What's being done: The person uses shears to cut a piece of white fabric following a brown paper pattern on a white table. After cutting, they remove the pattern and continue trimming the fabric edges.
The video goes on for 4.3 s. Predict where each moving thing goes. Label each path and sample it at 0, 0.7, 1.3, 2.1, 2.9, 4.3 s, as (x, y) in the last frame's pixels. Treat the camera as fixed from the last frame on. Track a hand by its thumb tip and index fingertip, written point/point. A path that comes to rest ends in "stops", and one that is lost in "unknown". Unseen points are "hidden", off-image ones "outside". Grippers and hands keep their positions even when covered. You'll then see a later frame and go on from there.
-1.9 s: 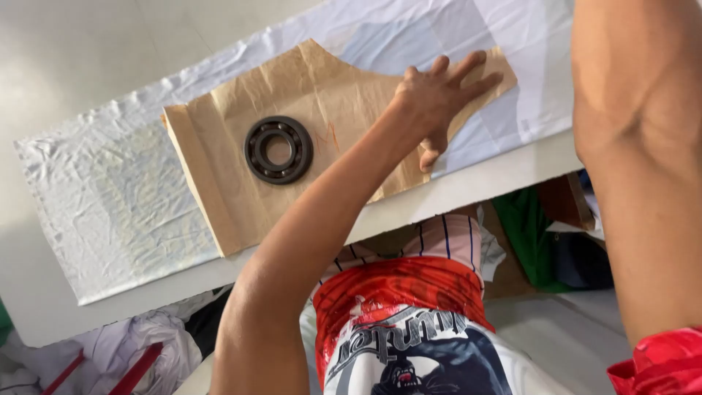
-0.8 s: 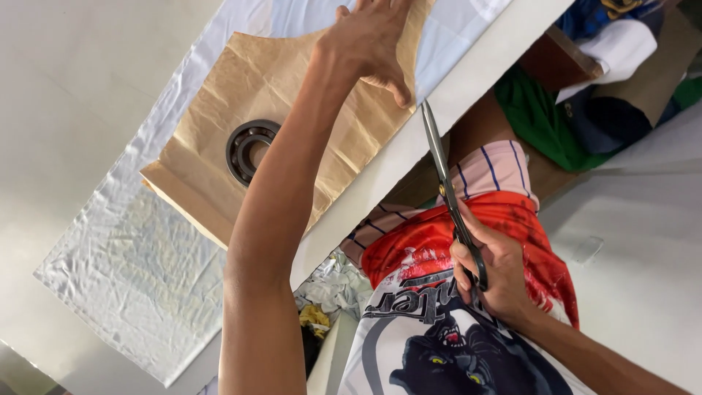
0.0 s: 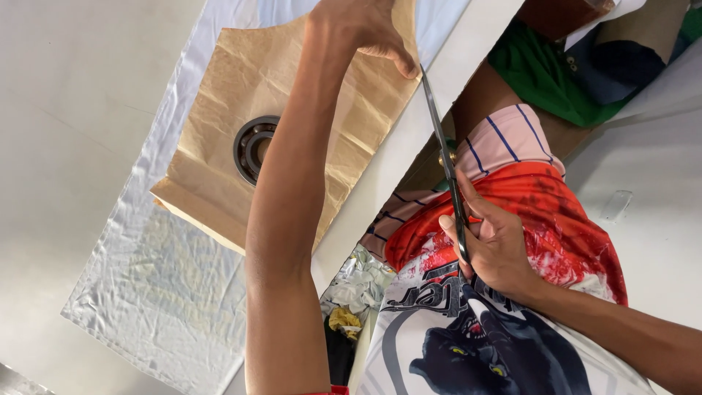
black tailor's shears: (448, 160) (447, 161) (446, 151) (444, 143) (444, 135) (432, 125)
left hand: (415, 79)/(392, 14) (416, 78)/(387, 54) (416, 78)/(390, 55) (415, 78)/(385, 59) (415, 79)/(380, 62) (395, 66)/(371, 35)
right hand: (445, 227)/(457, 172) (443, 227)/(455, 174) (441, 220)/(455, 166) (440, 210)/(456, 156) (441, 200)/(453, 150) (423, 187)/(421, 164)

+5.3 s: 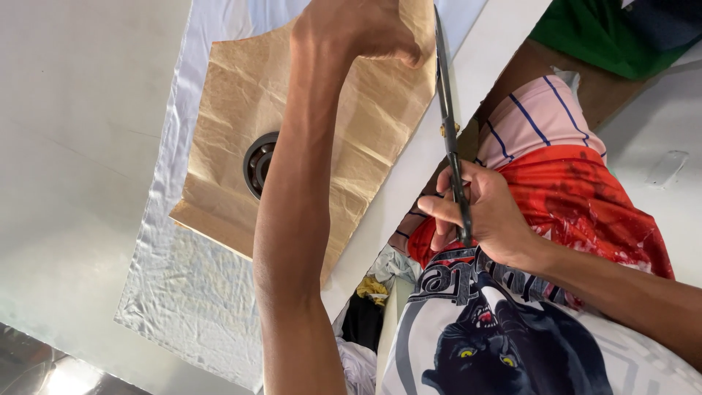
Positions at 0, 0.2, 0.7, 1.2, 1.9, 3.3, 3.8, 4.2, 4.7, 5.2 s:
black tailor's shears: (450, 131) (450, 131) (446, 123) (447, 122) (442, 113) (440, 90) (441, 80) (441, 80) (439, 67) (437, 62)
right hand: (423, 206)/(436, 193) (419, 205)/(441, 196) (411, 198)/(440, 191) (415, 190)/(448, 188) (409, 181)/(440, 181) (404, 157)/(432, 160) (405, 147)/(433, 152) (402, 144)/(434, 150) (400, 133)/(427, 139) (398, 125)/(424, 131)

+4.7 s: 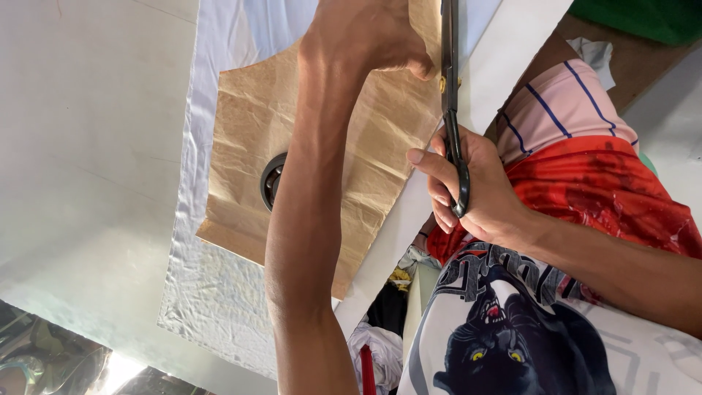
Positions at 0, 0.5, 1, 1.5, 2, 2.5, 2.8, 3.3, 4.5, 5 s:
black tailor's shears: (450, 84) (447, 80) (445, 80) (442, 71) (439, 66) (439, 57) (441, 53) (442, 42) (447, 27) (452, 15)
left hand: (425, 77)/(389, 49) (425, 80)/(386, 47) (427, 82)/(386, 49) (426, 83)/(386, 51) (420, 85)/(384, 40) (417, 83)/(391, 26) (419, 86)/(396, 20) (416, 83)/(394, 15) (422, 91)/(397, 9) (420, 85)/outside
right hand: (413, 155)/(441, 156) (410, 147)/(437, 150) (407, 146)/(433, 149) (405, 139)/(429, 143) (399, 133)/(422, 135) (397, 128)/(423, 129) (399, 123)/(422, 127) (394, 112)/(424, 120) (400, 100)/(428, 108) (409, 92)/(432, 100)

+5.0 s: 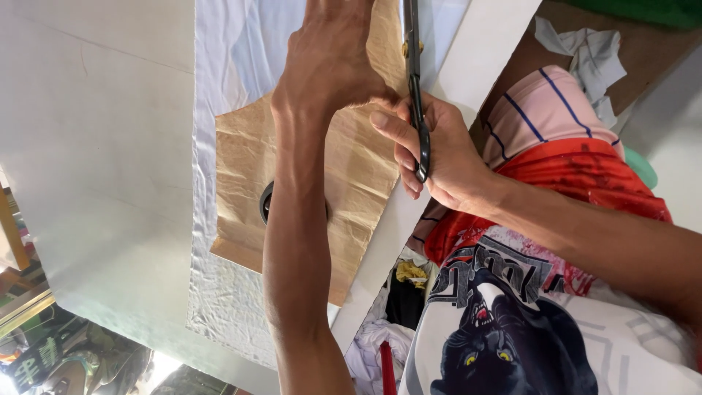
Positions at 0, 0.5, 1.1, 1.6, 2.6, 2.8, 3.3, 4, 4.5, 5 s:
black tailor's shears: (412, 50) (477, 28) outside outside outside outside outside outside outside outside
left hand: (399, 106)/outside (394, 111)/outside (393, 110)/outside (400, 112)/outside (397, 113)/outside (397, 113)/outside (398, 113)/outside (396, 113)/outside (400, 112)/outside (425, 88)/outside
right hand: (378, 121)/(403, 124) (509, 104)/(471, 73) (656, 0)/outside outside outside outside outside outside outside outside

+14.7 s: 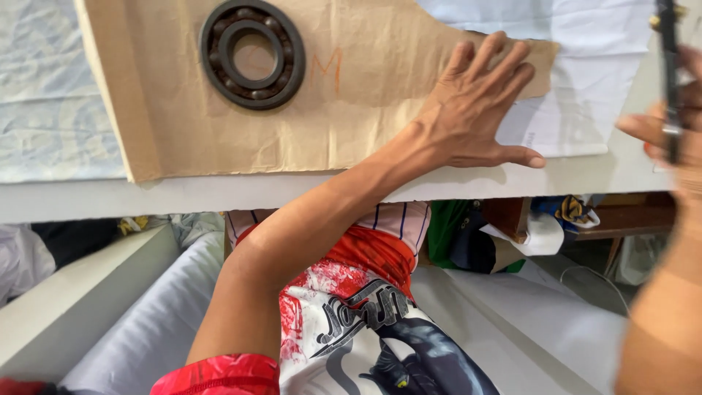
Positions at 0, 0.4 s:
black tailor's shears: (668, 33) (595, 37)
right hand: (596, 115)/(645, 58) (542, 58)/(570, 46)

